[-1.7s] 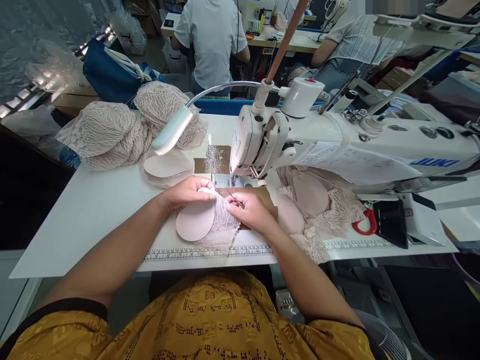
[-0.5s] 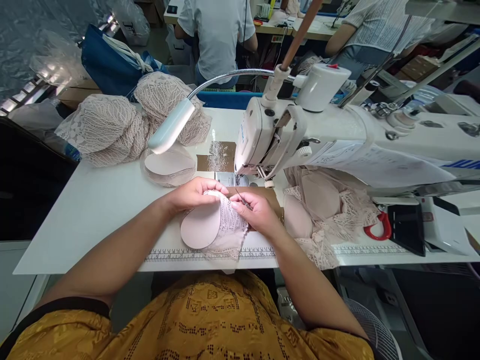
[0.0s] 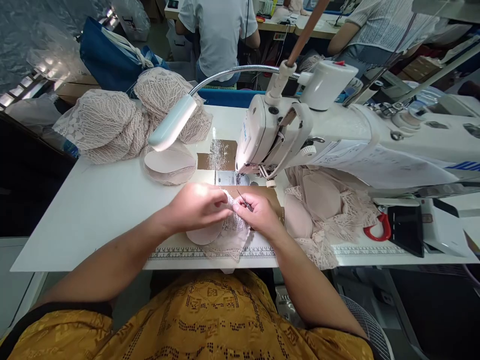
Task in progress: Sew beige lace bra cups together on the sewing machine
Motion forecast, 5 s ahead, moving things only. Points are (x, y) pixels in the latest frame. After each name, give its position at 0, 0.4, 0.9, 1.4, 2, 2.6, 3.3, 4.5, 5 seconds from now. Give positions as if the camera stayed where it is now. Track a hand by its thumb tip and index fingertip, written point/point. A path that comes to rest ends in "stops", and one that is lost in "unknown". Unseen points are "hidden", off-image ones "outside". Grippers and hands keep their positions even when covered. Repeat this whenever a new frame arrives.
beige lace bra cup: (220, 230) (222, 224) (224, 224) (229, 220) (221, 208) (216, 204) (212, 199) (211, 180) (212, 195)
small metal thread snips: (245, 203) (251, 195) (247, 199) (255, 201) (241, 203) (239, 201) (240, 207) (238, 203) (250, 198)
left hand: (230, 209)/(224, 206) (228, 205)/(226, 210) (228, 208)/(224, 212) (227, 222)/(230, 211) (230, 204)/(232, 196) (230, 196)/(238, 187) (228, 196)/(239, 191) (224, 187)/(235, 183) (222, 213)/(221, 201)
right hand: (234, 205)/(236, 211) (237, 199)/(235, 206) (239, 201)/(241, 210) (245, 204)/(245, 200) (248, 205)/(235, 193) (244, 201)/(236, 189) (245, 205)/(236, 195) (245, 202)/(237, 188) (242, 198)/(235, 187)

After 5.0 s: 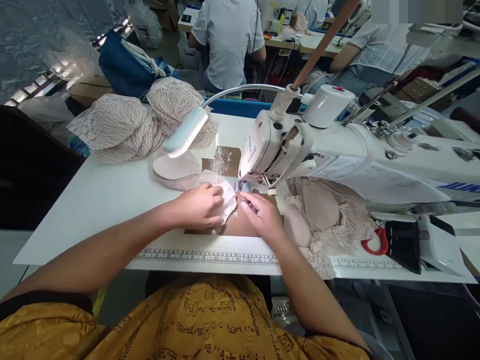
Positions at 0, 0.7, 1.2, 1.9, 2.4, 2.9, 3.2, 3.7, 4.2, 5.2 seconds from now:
beige lace bra cup: (214, 200) (216, 242) (218, 244) (225, 243) (226, 241) (227, 240) (227, 242) (229, 238) (222, 246) (213, 250)
small metal thread snips: (251, 205) (241, 204) (233, 209) (245, 210) (247, 214) (246, 207) (245, 211) (251, 207) (247, 211) (243, 199)
right hand: (243, 205)/(237, 193) (236, 211)/(231, 195) (234, 214)/(228, 206) (236, 214)/(236, 217) (237, 217)/(234, 221) (235, 211)/(234, 217) (231, 218)/(238, 222) (241, 207)/(240, 214) (233, 220)/(234, 221) (242, 205)/(236, 206)

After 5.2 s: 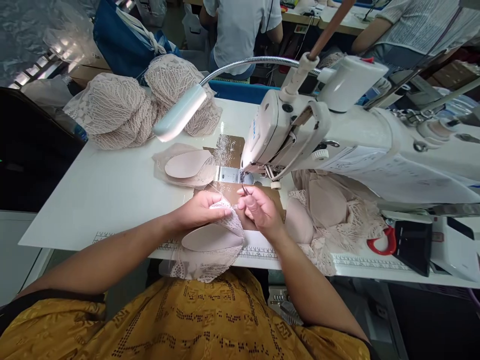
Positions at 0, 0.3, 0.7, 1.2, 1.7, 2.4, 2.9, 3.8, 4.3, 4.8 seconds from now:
beige lace bra cup: (210, 242) (204, 239) (203, 238) (205, 240) (205, 241) (233, 242) (234, 249) stops
beige lace bra cup: (186, 166) (186, 166) (186, 166) (186, 166) (186, 166) (186, 194) (181, 218) (183, 231) (184, 232) (182, 217)
small metal thread snips: (245, 191) (239, 204) (232, 206) (234, 208) (234, 202) (242, 231) (226, 199) (220, 196) (222, 201) (228, 193)
left hand: (234, 211)/(226, 216) (227, 203)/(226, 209) (227, 206)/(223, 212) (229, 207)/(223, 213) (229, 206)/(225, 212) (205, 171)/(203, 170) (205, 184)/(210, 181) (218, 202)/(212, 207) (214, 206)/(211, 208) (203, 196)/(200, 197)
right hand: (243, 197)/(236, 198) (238, 209)/(233, 198) (230, 213)/(229, 206) (228, 212)/(227, 205) (233, 209)/(233, 201) (254, 232)/(247, 239) (211, 199)/(226, 207) (220, 201)/(218, 197) (216, 203)/(217, 196) (216, 197)/(217, 196)

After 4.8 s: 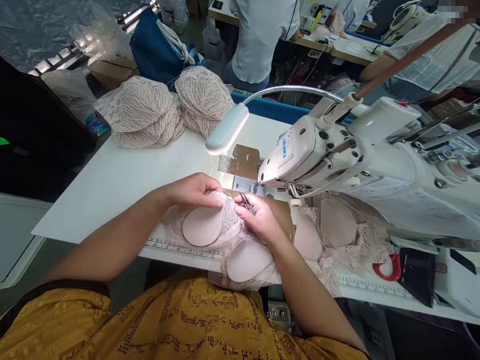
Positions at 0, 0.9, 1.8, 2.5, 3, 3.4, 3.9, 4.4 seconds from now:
beige lace bra cup: (250, 263) (250, 263) (250, 263) (250, 263) (244, 265) (234, 251) (159, 86) (199, 98)
beige lace bra cup: (204, 224) (210, 223) (216, 227) (220, 216) (221, 218) (196, 218) (102, 82) (140, 104)
small metal thread snips: (247, 204) (246, 203) (251, 204) (274, 214) (279, 260) (276, 235) (203, 119) (214, 133)
left hand: (224, 205)/(219, 205) (237, 206)/(239, 207) (231, 208)/(227, 210) (214, 195)/(212, 195) (227, 210)/(232, 194) (195, 204)/(196, 201) (73, 76)/(76, 64) (154, 123)/(149, 97)
right hand: (235, 206)/(234, 206) (243, 208)/(238, 199) (241, 206)/(246, 207) (264, 211)/(264, 209) (269, 257)/(275, 268) (261, 233)/(255, 220) (196, 122)/(187, 99) (211, 133)/(207, 120)

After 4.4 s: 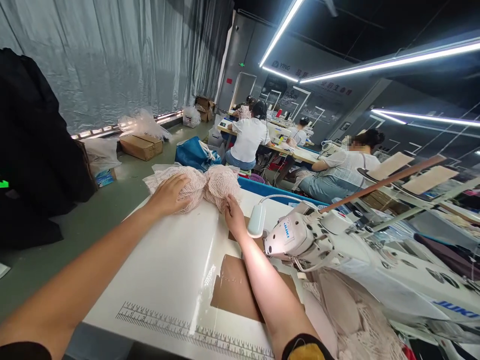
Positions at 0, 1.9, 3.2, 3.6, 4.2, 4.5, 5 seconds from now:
small metal thread snips: (229, 207) hidden hidden hidden (355, 317) (389, 339) outside
beige lace bra cup: (341, 303) (341, 303) (341, 303) (341, 303) (338, 300) (364, 322) outside

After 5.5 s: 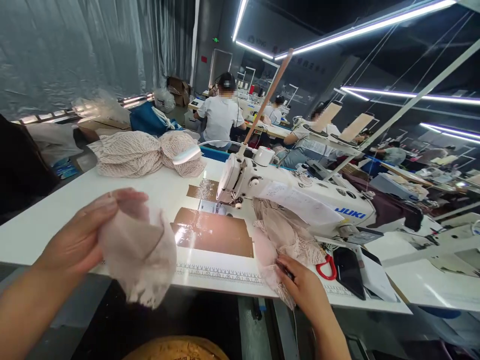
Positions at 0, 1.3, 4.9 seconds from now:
small metal thread snips: (286, 270) (229, 237) (252, 232)
beige lace bra cup: (139, 250) (141, 209) (141, 209)
beige lace bra cup: (269, 257) (172, 253) (173, 261)
left hand: (131, 199)/(139, 201) (163, 241)/(185, 227) (183, 271)/(189, 272)
right hand: (278, 266)/(273, 258) (227, 236)/(228, 232) (192, 269)/(193, 272)

